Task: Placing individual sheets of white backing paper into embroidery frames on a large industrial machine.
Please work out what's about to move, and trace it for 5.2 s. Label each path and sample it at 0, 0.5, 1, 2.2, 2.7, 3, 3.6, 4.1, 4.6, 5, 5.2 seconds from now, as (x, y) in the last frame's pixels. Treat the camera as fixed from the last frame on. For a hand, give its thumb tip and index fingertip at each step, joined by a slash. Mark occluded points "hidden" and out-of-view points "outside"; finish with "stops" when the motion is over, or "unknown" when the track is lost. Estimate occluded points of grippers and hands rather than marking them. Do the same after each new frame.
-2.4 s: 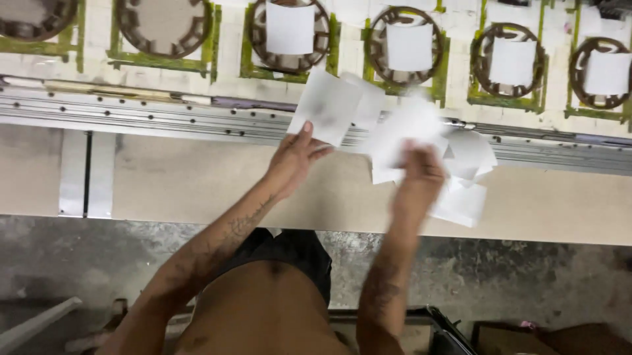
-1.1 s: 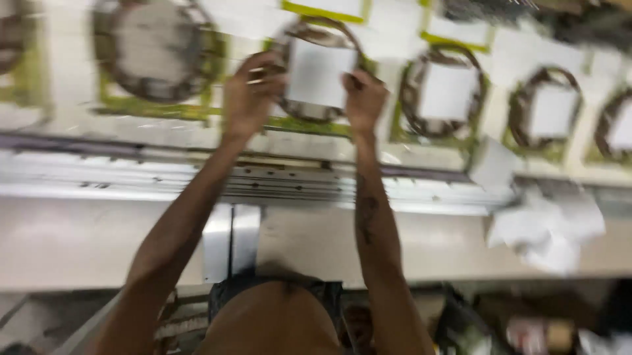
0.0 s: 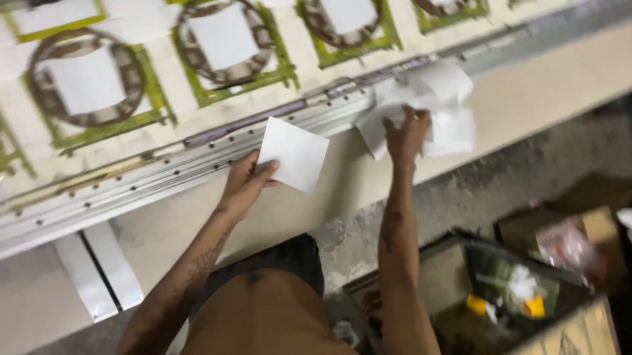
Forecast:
white backing paper sheet: (293, 154) (276, 150) (187, 162) outside stops
loose pile of white paper sheets: (442, 108) (442, 108) (442, 108) (442, 108) (442, 108) (442, 108) (442, 108) (442, 108) (355, 143) (192, 206) (119, 231)
left hand: (277, 161)/(277, 154) (248, 167)/(251, 153) (161, 185)/(161, 181) outside (16, 225)/(13, 216) (160, 191)/(158, 176) (238, 180)/(235, 167) (266, 169)/(260, 157) (297, 200)/(317, 175) (153, 280)/(157, 251) (75, 333)/(82, 284)
right hand: (386, 118)/(402, 107) (297, 138)/(306, 138) (209, 153)/(217, 137) outside (319, 141)/(342, 139) (447, 85)/(462, 98) (304, 165)/(303, 156) (444, 91)/(484, 79) (344, 167)/(360, 139) (183, 225)/(203, 200) (111, 256)/(132, 225)

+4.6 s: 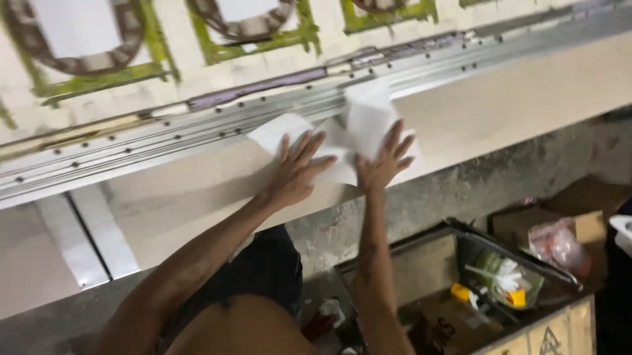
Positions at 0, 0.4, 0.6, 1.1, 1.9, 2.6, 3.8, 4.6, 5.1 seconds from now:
loose pile of white paper sheets: (375, 128) (190, 185) (106, 206) outside outside stops
left hand: (309, 185)/(334, 160) (148, 257)/(155, 228) (61, 309)/(69, 257) outside outside outside outside outside outside
right hand: (361, 153)/(383, 125) (184, 201)/(209, 177) (103, 228)/(127, 198) (25, 228)/(19, 209) outside outside outside outside outside

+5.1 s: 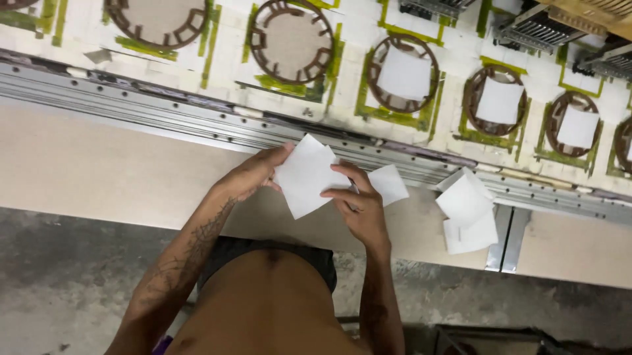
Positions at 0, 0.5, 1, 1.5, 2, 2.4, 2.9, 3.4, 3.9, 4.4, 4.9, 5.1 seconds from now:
white backing paper sheet: (310, 176) (257, 185) (264, 125) (276, 112) (272, 125) (269, 124) (272, 92) (284, 75) (293, 55) (287, 40) stops
left hand: (293, 141)/(297, 154) (247, 162)/(258, 150) (251, 109)/(256, 88) (256, 98)/(263, 80) (259, 108)/(270, 87) (260, 106)/(266, 88) (273, 62)/(276, 49) (269, 50)/(268, 41) (246, 32)/(247, 20) (248, 40)/(248, 21) (272, 46)/(268, 29) (271, 53)/(270, 47)
right hand: (333, 193)/(321, 195) (278, 180)/(298, 160) (292, 124)/(290, 143) (304, 103)/(299, 111) (293, 107)/(311, 83) (286, 120)/(286, 93) (285, 75)/(288, 72) (303, 72)/(309, 68) (308, 51)/(314, 42) (303, 36)/(310, 37) (305, 47)/(313, 40) (304, 55)/(305, 45)

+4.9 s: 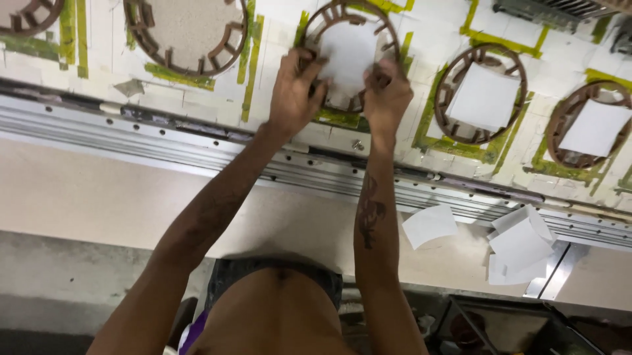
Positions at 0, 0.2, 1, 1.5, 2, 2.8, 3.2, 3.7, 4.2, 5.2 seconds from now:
white backing paper sheet: (483, 97) (483, 97) (483, 97) (483, 97) (483, 97) (436, 166) (414, 206) (478, 123) (474, 97) (482, 97)
left hand: (331, 79)/(327, 57) (328, 80)/(327, 73) (319, 77)/(326, 69) (387, 312)/(410, 296) (349, 218)/(353, 208) (405, 184)/(402, 149) (399, 193)/(398, 189) (440, 147)/(430, 133) (467, 118)/(465, 104) (464, 130)/(464, 117)
right hand: (369, 70)/(379, 61) (366, 77)/(369, 67) (374, 80)/(372, 72) (419, 111)/(422, 105) (472, 189)/(479, 189) (456, 192)/(465, 198) (461, 222)/(496, 202) (503, 128)/(516, 121) (494, 99)/(500, 91) (511, 120)/(513, 113)

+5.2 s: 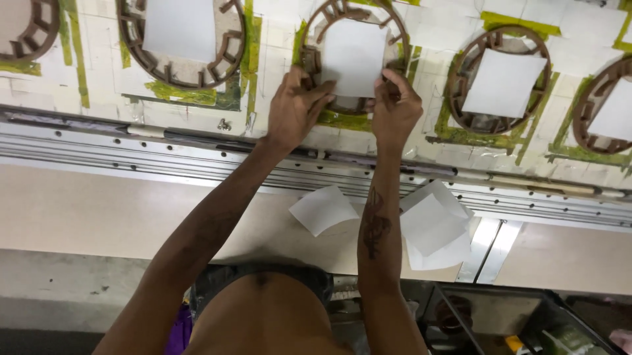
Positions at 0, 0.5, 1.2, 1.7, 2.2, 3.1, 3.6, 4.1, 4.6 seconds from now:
white backing paper sheet: (323, 210) (323, 210) (323, 210) (319, 191) (327, 186) (62, 109) outside outside outside
left hand: (333, 98)/(331, 82) (335, 105)/(325, 74) (257, 184)/(260, 171) (293, 194)/(294, 191) (286, 199)/(299, 184) outside outside outside (10, 143)/(6, 133)
right hand: (380, 80)/(384, 72) (382, 85)/(394, 71) (333, 207)/(346, 198) (423, 234)/(461, 251) (341, 217)/(352, 216) (44, 123)/(64, 121) outside (10, 5)/(25, 1) (429, 222)/(452, 242)

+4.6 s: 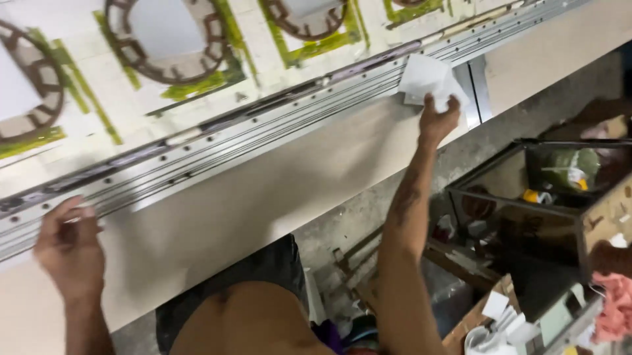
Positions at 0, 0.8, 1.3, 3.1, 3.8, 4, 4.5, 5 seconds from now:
white backing paper sheet: (425, 79) (247, 195) (61, 211) outside hidden hidden hidden hidden
loose pile of white paper sheets: (441, 94) (441, 94) (441, 94) (441, 94) (441, 94) (441, 94) (434, 94) (471, 103)
left hand: (86, 208)/(79, 200) (210, 197)/(215, 190) outside outside (300, 193)/(306, 172) (374, 159)/(397, 132) (414, 106)/(421, 89) (415, 121)/(420, 105)
right hand: (429, 92)/(452, 96) (297, 212)/(288, 210) (59, 219)/(71, 210) outside (425, 171)/(419, 179) (451, 133)/(446, 147) (415, 93)/(411, 105) (446, 100)/(434, 107)

